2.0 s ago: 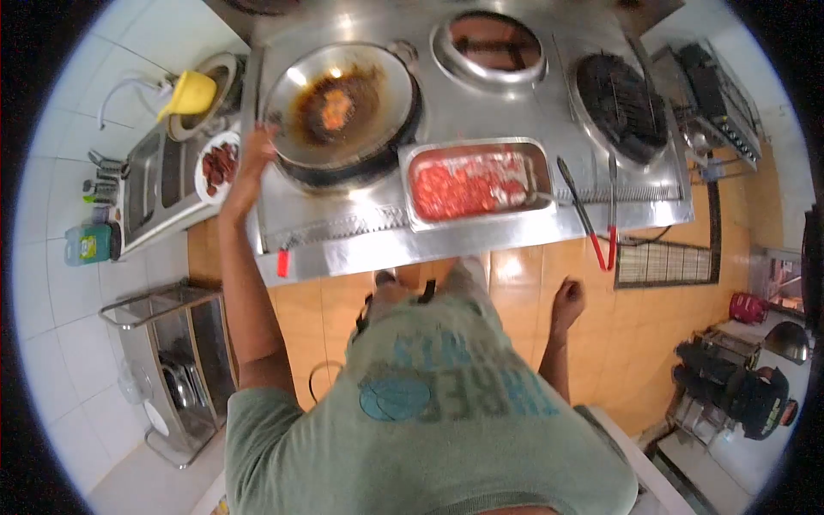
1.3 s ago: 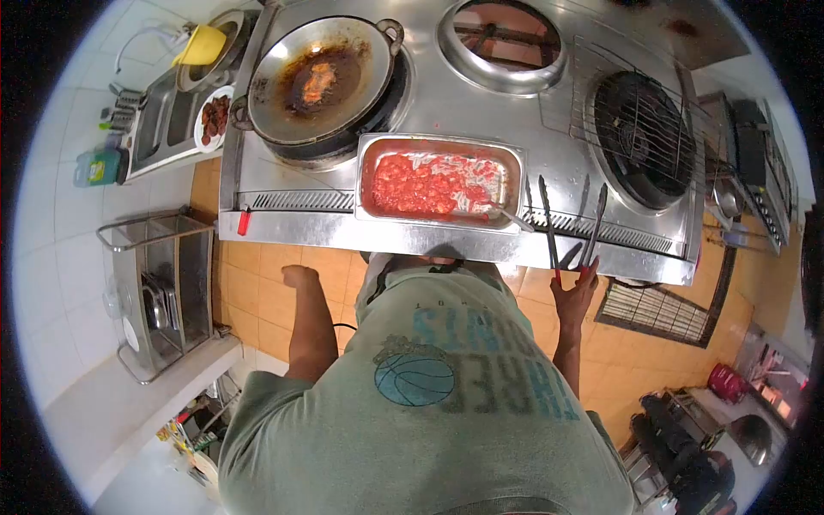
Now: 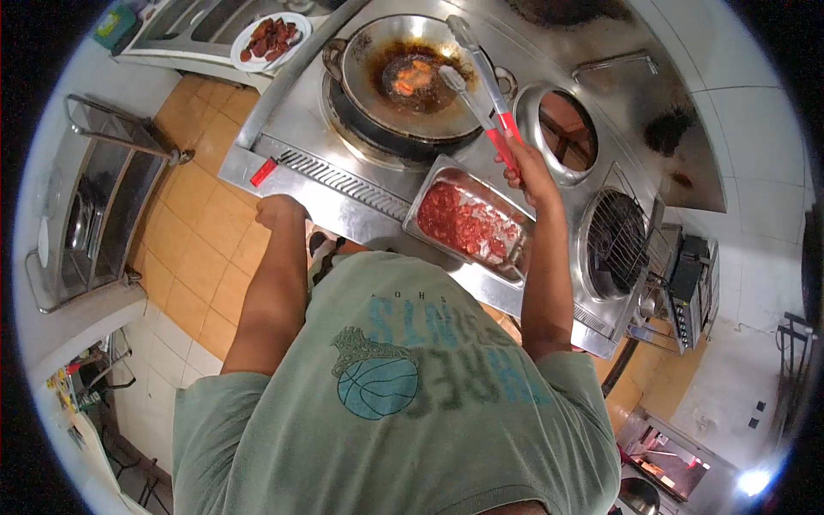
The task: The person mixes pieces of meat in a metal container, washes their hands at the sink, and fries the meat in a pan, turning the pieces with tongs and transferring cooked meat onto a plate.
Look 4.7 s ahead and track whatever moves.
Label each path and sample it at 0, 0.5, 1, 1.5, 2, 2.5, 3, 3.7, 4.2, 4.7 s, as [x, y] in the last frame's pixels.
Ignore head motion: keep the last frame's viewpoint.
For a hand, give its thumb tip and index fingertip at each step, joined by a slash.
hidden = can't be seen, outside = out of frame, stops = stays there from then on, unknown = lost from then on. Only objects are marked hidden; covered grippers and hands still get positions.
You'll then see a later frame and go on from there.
metal tongs with red handles: [484, 98] [467, 76] [461, 64] [451, 60] [478, 79] [464, 70] [461, 73] [453, 58] stops
left hand: [270, 199]/[273, 211] [292, 209]/[277, 214] [293, 209]/[277, 213] [282, 201]/[275, 207] [271, 197]/[270, 206] [279, 203]/[273, 209] [278, 206]/[272, 208] [283, 206]/[271, 212] [278, 202]/[271, 209] [283, 211]/[272, 211]
right hand: [509, 130]/[497, 148] [493, 89]/[489, 111] [481, 81]/[483, 104] [477, 78]/[481, 98] [506, 90]/[519, 122] [497, 77]/[509, 112] [487, 66]/[498, 102] [479, 60]/[484, 88] [476, 61]/[490, 91] [476, 65]/[495, 95]

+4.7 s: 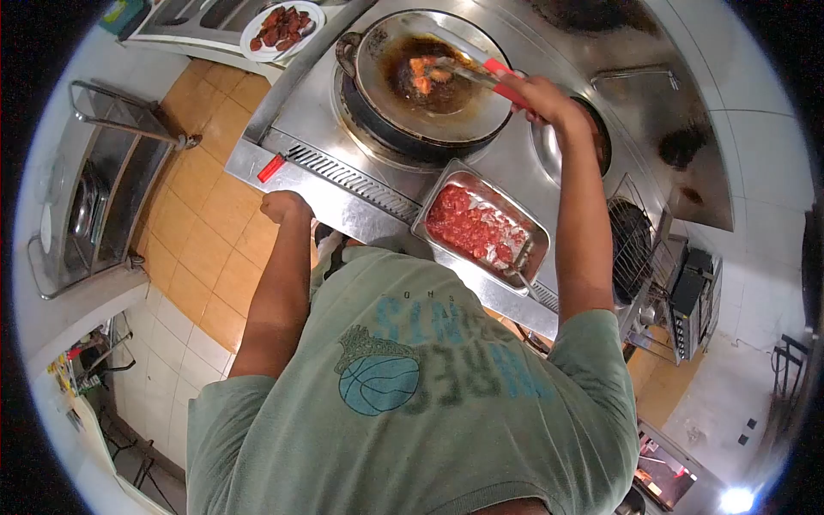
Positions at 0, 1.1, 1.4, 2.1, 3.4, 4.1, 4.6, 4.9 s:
metal tongs with red handles: [478, 67] [444, 68] [475, 87] [490, 85] [474, 73] [495, 76] [462, 84] [488, 64]
piece of fried meat: hidden hidden [418, 67] [418, 67] [402, 77] [412, 66] stops
right hand: [497, 73]/[514, 104] [474, 76]/[486, 105] [508, 89]/[518, 117] [524, 92]/[521, 124] [516, 91]/[519, 113] [531, 91]/[534, 113] [492, 97]/[504, 124] [512, 107]/[523, 99]

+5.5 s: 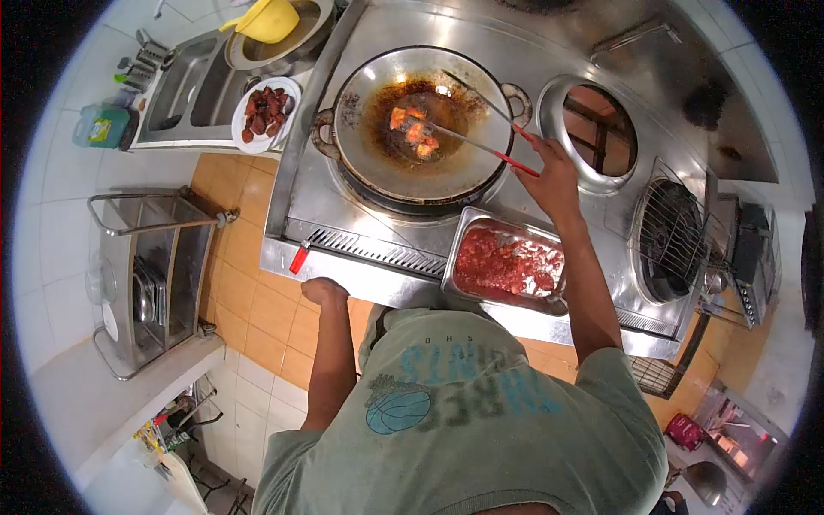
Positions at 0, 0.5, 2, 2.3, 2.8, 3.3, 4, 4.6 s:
metal tongs with red handles: [485, 129] [512, 155] [493, 164] [507, 148] [519, 137] [522, 133] [471, 123] [476, 110]
piece of fried meat: [426, 148] [426, 140] [438, 123] [442, 115] [451, 108] [452, 109] [441, 118] [441, 118]
left hand: [335, 286]/[320, 282] [304, 272]/[315, 263] [306, 267]/[320, 252] [315, 261]/[313, 265] [331, 290]/[316, 294] [331, 294]/[320, 301] [308, 272]/[315, 262] [308, 275]/[313, 264]
right hand: [518, 168]/[531, 134] [552, 197]/[561, 157] [530, 204]/[536, 166] [538, 190]/[549, 155] [548, 177]/[562, 144] [548, 169]/[563, 137] [512, 165]/[520, 131] [513, 148]/[518, 110]

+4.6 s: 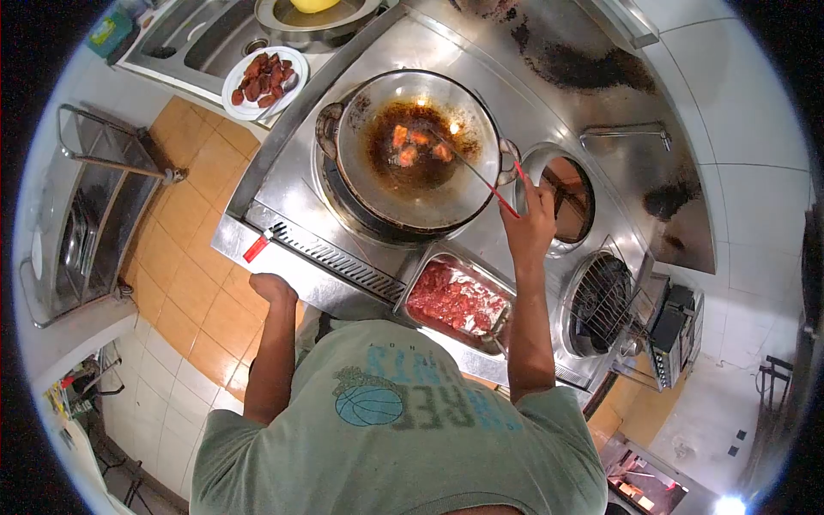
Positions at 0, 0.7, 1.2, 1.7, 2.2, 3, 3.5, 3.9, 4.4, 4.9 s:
metal tongs with red handles: [487, 161] [479, 169] [489, 147] [485, 138] [491, 147] [449, 134] [435, 117] [429, 115] [495, 137] [503, 207]
piece of fried meat: [418, 138] [418, 138] [424, 119] [424, 119] [422, 143] stops
piece of fried meat: [399, 135] [399, 135] [399, 135] [399, 135] [399, 135] [399, 135] [382, 128] [383, 129] [395, 141] [395, 141]
left hand: [256, 266]/[264, 255] [257, 266]/[264, 256] [258, 264]/[267, 254] [257, 264]/[265, 253] [256, 264]/[265, 253] [257, 264]/[266, 254] [257, 265]/[267, 255] [256, 265]/[266, 255] [277, 253]/[277, 251] [260, 267]/[264, 277]
right hand: [505, 203]/[525, 175] [507, 219]/[520, 185] [513, 188]/[531, 159] [507, 176]/[524, 146] [516, 189]/[528, 154] [510, 163]/[488, 134] [510, 155]/[490, 125] [492, 148]/[476, 121] [543, 177]/[537, 147] [526, 247]/[540, 221]

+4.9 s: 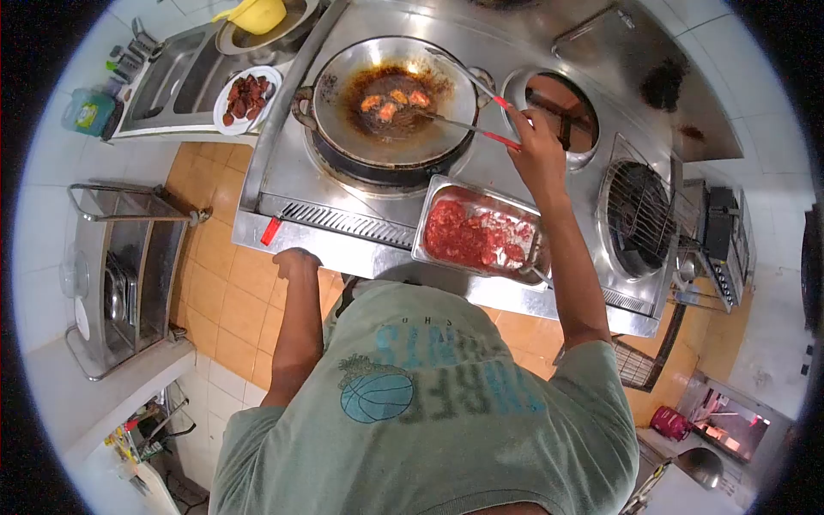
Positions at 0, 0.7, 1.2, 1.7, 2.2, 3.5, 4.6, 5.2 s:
metal tongs with red handles: [471, 109] [481, 75] [463, 83] [486, 108] [475, 118] [457, 139] [442, 162] [436, 161]
piece of fried meat: [398, 97] [398, 97] [398, 97] [398, 97] [398, 97] [397, 142] [375, 163] [370, 160]
piece of fried meat: [418, 99] [425, 84] [414, 95] stops
left hand: [282, 251]/[289, 262] [305, 262]/[288, 261] [307, 260]/[291, 262] [305, 259]/[294, 260] [281, 251]/[282, 252] [298, 271]/[289, 272] stops
right hand: [513, 143]/[511, 109] [513, 109]/[515, 74] [499, 116]/[501, 83] [522, 141]/[529, 105] [513, 146]/[523, 122] [502, 157]/[499, 135] [489, 186]/[487, 159] [476, 183]/[477, 161]

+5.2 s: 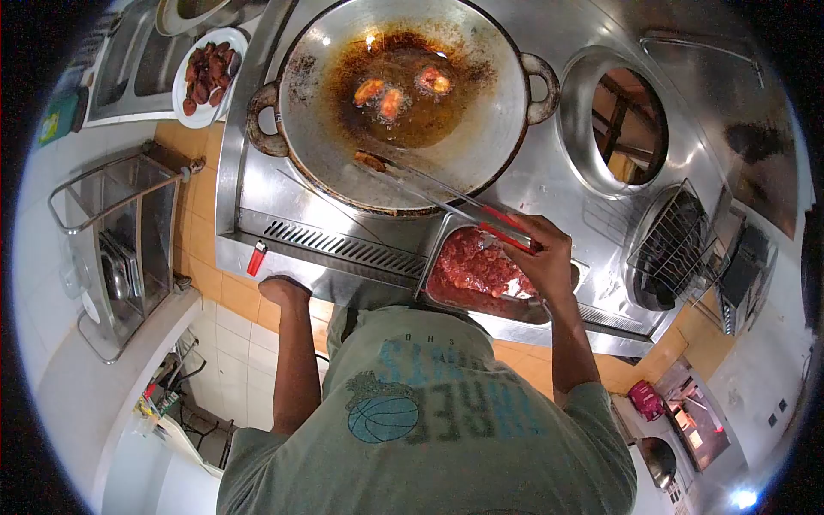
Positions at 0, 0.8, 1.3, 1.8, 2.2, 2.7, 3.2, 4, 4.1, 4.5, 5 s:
metal tongs with red handles: [455, 202] [453, 211] [436, 245] [425, 275] [146, 194] [164, 143] [221, 189] [444, 102] [435, 93] [437, 98] [424, 156]
piece of fried meat: [369, 161] [377, 160] [373, 164] [366, 181] [161, 108] [186, 94] stops
piece of fried meat: [368, 91] [368, 91] [368, 91] [368, 91] [368, 91] [368, 91] [368, 91] [368, 91] [369, 89] [361, 84] [345, 105]
left hand: [293, 275]/[283, 275] [288, 256]/[281, 251] [298, 273]/[285, 272] [274, 245]/[280, 239] [248, 261]/[256, 252] [244, 267]/[250, 259] [262, 237]/[268, 237] [243, 262]/[249, 252] [246, 252]/[254, 244] [239, 266]/[245, 257] [248, 252]/[254, 247]
right hand: [502, 246]/[510, 215] [498, 260]/[510, 229] [479, 290]/[488, 271] [476, 313]/[481, 301] [189, 200]/[162, 184] [189, 144]/[176, 126] [287, 240]/[288, 207] [515, 121]/[501, 81] [512, 109]/[494, 70] [511, 117]/[506, 77] [481, 201]/[494, 164]

